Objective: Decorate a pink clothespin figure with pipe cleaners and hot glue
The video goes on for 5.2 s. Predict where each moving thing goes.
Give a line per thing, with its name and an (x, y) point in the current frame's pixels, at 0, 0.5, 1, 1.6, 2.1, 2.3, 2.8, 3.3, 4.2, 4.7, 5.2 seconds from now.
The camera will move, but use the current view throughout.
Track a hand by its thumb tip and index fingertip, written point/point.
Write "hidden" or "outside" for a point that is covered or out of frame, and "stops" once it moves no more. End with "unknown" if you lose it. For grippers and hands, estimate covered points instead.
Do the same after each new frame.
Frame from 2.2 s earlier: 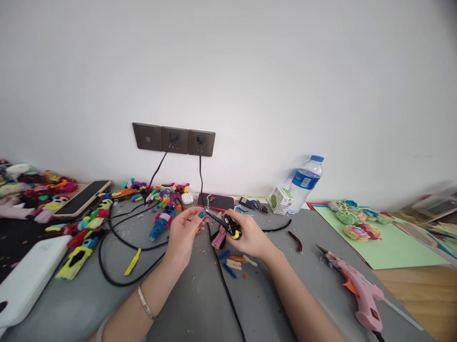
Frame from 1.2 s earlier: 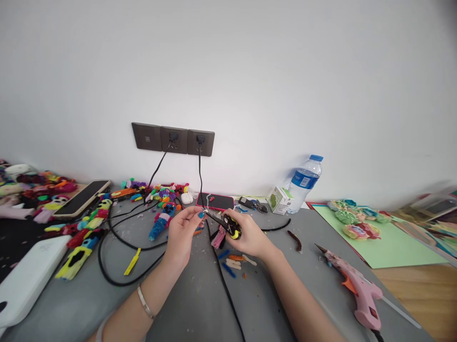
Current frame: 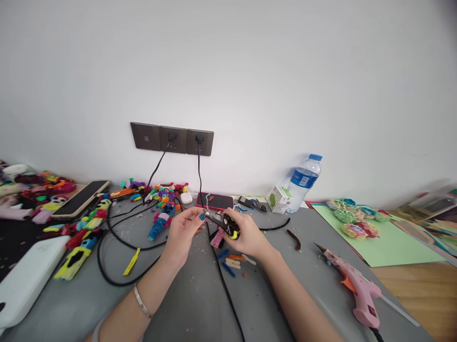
yellow and black pliers: (226, 224) (226, 224) (249, 202) (257, 217) (278, 228) stops
short beige pipe cleaner piece: (206, 213) (207, 213) (206, 212) (219, 222) (220, 222) (211, 211) (206, 206) (190, 197) (224, 228) (218, 216) (218, 217)
left hand: (207, 213)/(205, 214) (206, 214)/(203, 212) (206, 213)/(203, 212) (212, 223)/(216, 222) (213, 223)/(213, 224) (205, 216)/(203, 214) (203, 210)/(198, 207) (190, 201)/(185, 199) (218, 228)/(220, 231) (213, 218)/(211, 219) (212, 221)/(211, 221)
right hand: (227, 234)/(221, 222) (225, 231)/(221, 220) (247, 213)/(247, 202) (250, 225)/(254, 216) (223, 228)/(222, 230) (236, 207)/(236, 211) (263, 192)/(260, 204) (247, 214)/(248, 221) (240, 205)/(229, 207) (230, 212)/(226, 205) (232, 209)/(230, 210)

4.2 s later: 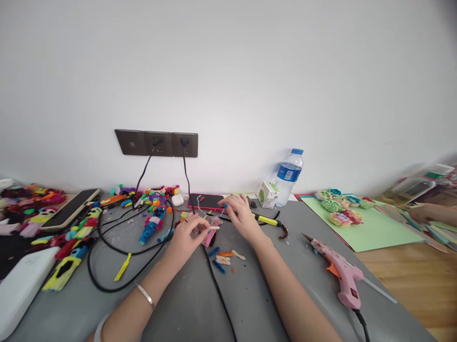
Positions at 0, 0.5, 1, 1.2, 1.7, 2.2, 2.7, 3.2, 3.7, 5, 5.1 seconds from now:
pink hot glue gun: (339, 265) (339, 265) (339, 265) (339, 265) (339, 265) (339, 265) (339, 265) (339, 265) (338, 263) (223, 185) (229, 180)
short beige pipe cleaner piece: (214, 227) (207, 216) (207, 217) (207, 218) (207, 217) (206, 218) (205, 215) (200, 213) (200, 212) (207, 218) (209, 219)
left hand: (207, 228)/(210, 230) (201, 219)/(200, 219) (201, 222)/(201, 221) (201, 222)/(202, 222) (201, 221)/(201, 221) (199, 220)/(201, 221) (196, 217)/(198, 217) (192, 214)/(194, 214) (194, 216)/(195, 215) (199, 219)/(202, 220) (200, 220)/(203, 221)
right hand: (228, 204)/(218, 206) (218, 211)/(214, 205) (220, 208)/(218, 209) (214, 216)/(213, 217) (215, 215)/(214, 217) (214, 216)/(213, 218) (231, 197)/(230, 209) (345, 218)/(340, 224) (332, 276)/(352, 297) (223, 198)/(221, 198) (226, 194)/(224, 194)

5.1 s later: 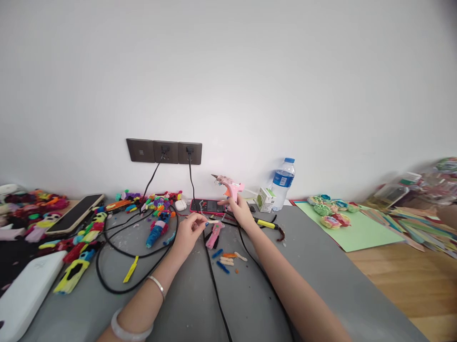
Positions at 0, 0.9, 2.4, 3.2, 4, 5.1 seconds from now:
pink hot glue gun: (230, 185) (235, 199) (228, 207) (229, 207) (243, 195) (320, 259)
short beige pipe cleaner piece: (213, 221) (203, 213) (199, 211) (198, 210) (197, 208) (204, 213)
left hand: (204, 223)/(207, 224) (197, 216)/(197, 216) (193, 214)/(195, 214) (191, 213)/(193, 213) (189, 212)/(191, 212) (196, 216)/(197, 216)
right hand: (228, 198)/(225, 198) (237, 208)/(232, 220) (231, 217)/(231, 230) (233, 215)/(233, 228) (244, 203)/(239, 217) (323, 263)/(337, 285)

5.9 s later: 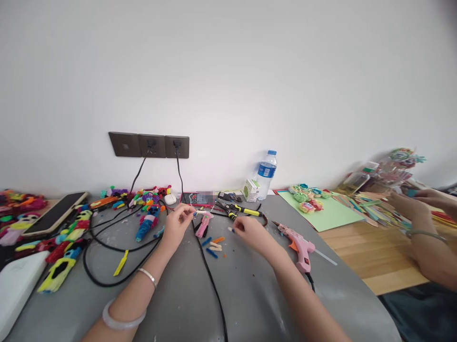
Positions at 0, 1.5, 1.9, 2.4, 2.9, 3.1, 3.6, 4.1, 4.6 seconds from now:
short beige pipe cleaner piece: (231, 229) (206, 216) (206, 217) (206, 218) (205, 216) stops
right hand: (237, 229)/(235, 233) (206, 213)/(208, 217) (205, 213)/(207, 217) (204, 214)/(207, 219) (203, 212)/(206, 217) stops

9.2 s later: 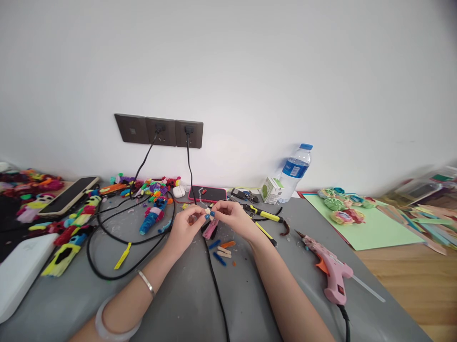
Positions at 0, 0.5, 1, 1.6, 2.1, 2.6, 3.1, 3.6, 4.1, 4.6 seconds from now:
short beige pipe cleaner piece: (208, 211) (208, 211) (208, 211) (207, 211) (207, 211) (207, 210) (208, 211) (210, 211) (214, 225) (210, 216)
short beige pipe cleaner piece: (211, 217) (211, 217) (211, 216) (211, 216) (211, 216) (211, 216) (212, 217) (213, 215) (218, 228) (213, 216)
left hand: (207, 214)/(207, 217) (207, 215)/(208, 217) (207, 214)/(207, 217) (207, 215)/(207, 217) (207, 215)/(207, 217) (207, 215)/(207, 217) (207, 215)/(208, 217) (205, 215)/(207, 216) (212, 225)/(217, 222) (206, 217)/(207, 217)
right hand: (210, 212)/(212, 216) (210, 212)/(212, 216) (211, 213)/(212, 216) (211, 212)/(212, 216) (211, 212)/(212, 217) (210, 212)/(212, 217) (211, 213)/(212, 217) (214, 212)/(215, 217) (216, 224)/(218, 230) (222, 200)/(219, 205)

